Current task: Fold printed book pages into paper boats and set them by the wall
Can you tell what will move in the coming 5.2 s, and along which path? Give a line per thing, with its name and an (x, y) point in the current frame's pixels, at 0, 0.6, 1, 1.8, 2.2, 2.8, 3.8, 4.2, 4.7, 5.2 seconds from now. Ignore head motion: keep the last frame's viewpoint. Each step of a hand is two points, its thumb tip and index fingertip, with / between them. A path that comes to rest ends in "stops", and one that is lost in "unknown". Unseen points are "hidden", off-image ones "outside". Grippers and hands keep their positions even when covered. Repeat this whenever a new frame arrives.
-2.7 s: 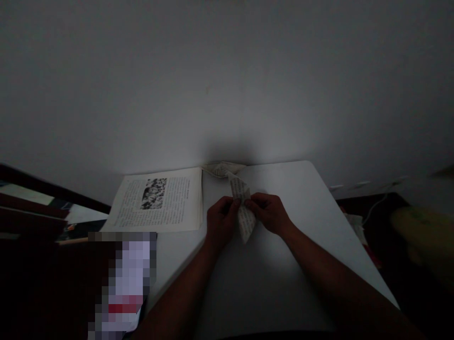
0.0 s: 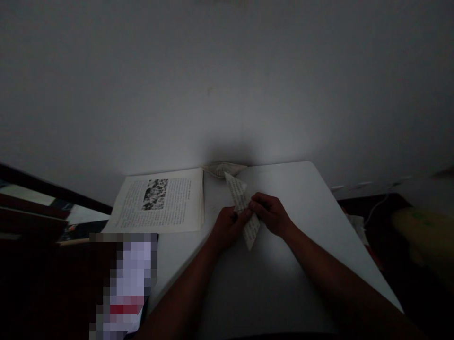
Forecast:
printed paper boat: (243, 209) (247, 212) (248, 216) (247, 217) (249, 224) (248, 234) (249, 239) (248, 238) (248, 226) (250, 218)
left hand: (251, 211)/(247, 224) (246, 207)/(248, 216) (247, 207)/(248, 213) (249, 208)/(251, 209) (252, 212)/(253, 211) (248, 208)/(246, 210) (244, 203)/(247, 205) (233, 197)/(240, 197) (242, 201)/(243, 210) (248, 208)/(242, 222)
right hand: (250, 204)/(254, 212) (251, 206)/(254, 213) (251, 204)/(253, 213) (251, 203)/(251, 204) (252, 202)/(254, 207) (249, 208)/(249, 207) (248, 213)/(247, 214) (248, 212)/(246, 212) (250, 204)/(254, 210) (254, 199)/(256, 207)

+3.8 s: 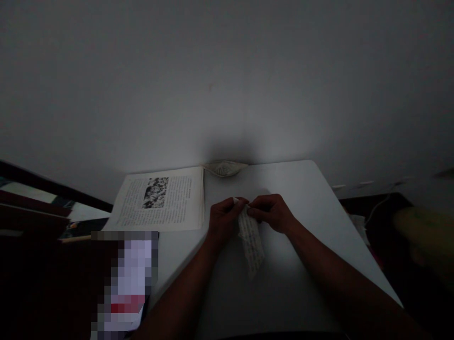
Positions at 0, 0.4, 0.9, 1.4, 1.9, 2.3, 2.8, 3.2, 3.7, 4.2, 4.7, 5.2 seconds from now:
printed paper boat: (250, 238) (249, 236) (249, 224) (251, 216) (249, 207) (248, 204) (247, 199) (244, 205) (246, 213) (248, 224) (244, 223) (243, 218)
left hand: (245, 201)/(248, 204) (234, 195)/(241, 196) (243, 199)/(244, 209) (250, 207)/(243, 220) (246, 204)/(242, 218) (245, 204)/(245, 216) (234, 201)/(236, 218) (243, 202)/(243, 205) (245, 204)/(242, 209) (246, 206)/(243, 209) (247, 208)/(241, 211) (245, 201)/(244, 204)
right hand: (249, 212)/(248, 212) (249, 211)/(247, 210) (251, 203)/(255, 209) (255, 198)/(257, 206) (253, 199)/(258, 211) (255, 200)/(256, 209) (251, 205)/(252, 203) (249, 208)/(253, 208) (249, 206)/(253, 206) (250, 206)/(250, 204) (253, 200)/(251, 193) (250, 207)/(249, 201)

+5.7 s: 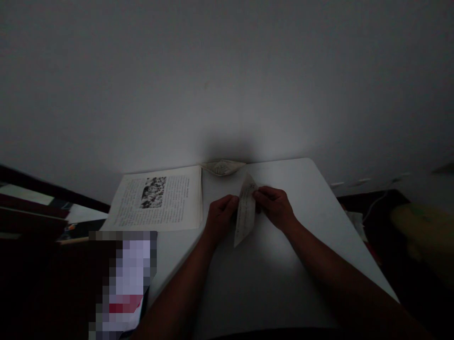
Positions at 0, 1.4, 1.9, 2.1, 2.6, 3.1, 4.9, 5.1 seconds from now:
printed paper boat: (245, 210) (250, 250) (252, 263) (229, 268) (235, 229) (246, 202) (241, 198) (242, 199)
left hand: (238, 197)/(240, 210) (254, 214)/(247, 201) (250, 230)/(252, 214) (241, 226)/(245, 215) (221, 197)/(213, 203) (238, 201)/(228, 189) (223, 193)/(227, 180) unknown
right hand: (254, 194)/(254, 201) (250, 201)/(247, 196) (252, 198)/(249, 195) (251, 199)/(249, 196) (239, 218)/(240, 212) (250, 197)/(252, 204) (251, 202)/(250, 190) (247, 205)/(242, 196)

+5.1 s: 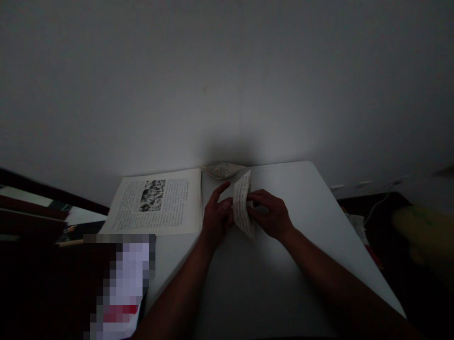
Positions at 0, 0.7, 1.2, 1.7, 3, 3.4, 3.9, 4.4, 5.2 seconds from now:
printed paper boat: (242, 202) (244, 207) (234, 189) (224, 189) (263, 171) (270, 167) stops
right hand: (247, 208)/(242, 199) (246, 208)/(240, 207) (251, 204)/(248, 197) (248, 207)/(244, 207) (266, 187)/(264, 184) (270, 181)/(271, 176) (262, 185)/(265, 174) (255, 188)/(265, 172) (260, 186)/(266, 177)

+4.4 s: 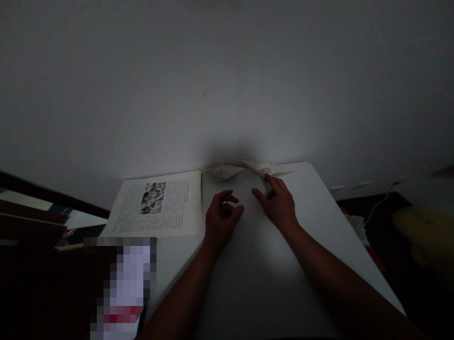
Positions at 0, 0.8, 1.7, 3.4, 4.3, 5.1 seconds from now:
printed book page: (155, 205) (155, 205) (154, 205) (259, 234) (251, 211) (244, 215)
left hand: (242, 207)/(232, 193) (214, 200)/(210, 194) (197, 201)/(190, 201) (237, 217)/(242, 222) (228, 206)/(228, 213) (228, 207)/(227, 206)
right hand: (255, 189)/(264, 174) (260, 188)/(265, 179) (264, 189)/(266, 181) (257, 198)/(241, 187) (267, 194)/(270, 173) (251, 208)/(266, 174)

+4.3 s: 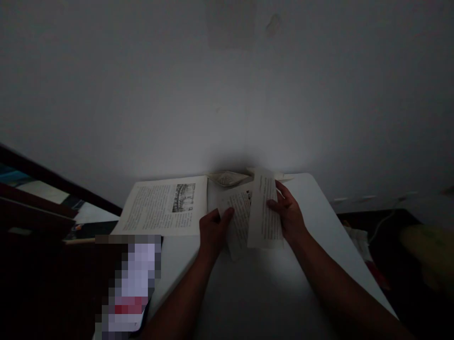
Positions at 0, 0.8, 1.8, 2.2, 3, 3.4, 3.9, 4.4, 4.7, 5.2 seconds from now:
printed book page: (254, 215) (247, 219) (246, 220) (245, 221) (245, 221) (250, 227) (251, 227) (251, 227) (251, 227) (255, 235)
left hand: (232, 210)/(232, 217) (232, 211)/(231, 210) (237, 211)/(235, 202) (240, 213)/(238, 208) (239, 211)/(242, 211) (241, 213)/(245, 214) (235, 208)/(235, 215) (232, 207)/(231, 209) (232, 207)/(231, 209) (236, 212)/(237, 216)
right hand: (269, 201)/(273, 182) (254, 213)/(269, 182) (252, 212)/(261, 188) (252, 211)/(261, 189) (250, 212)/(261, 190) (257, 209)/(259, 194) (256, 210)/(259, 195) (256, 210)/(259, 195) (255, 210)/(259, 194) (258, 215)/(265, 187)

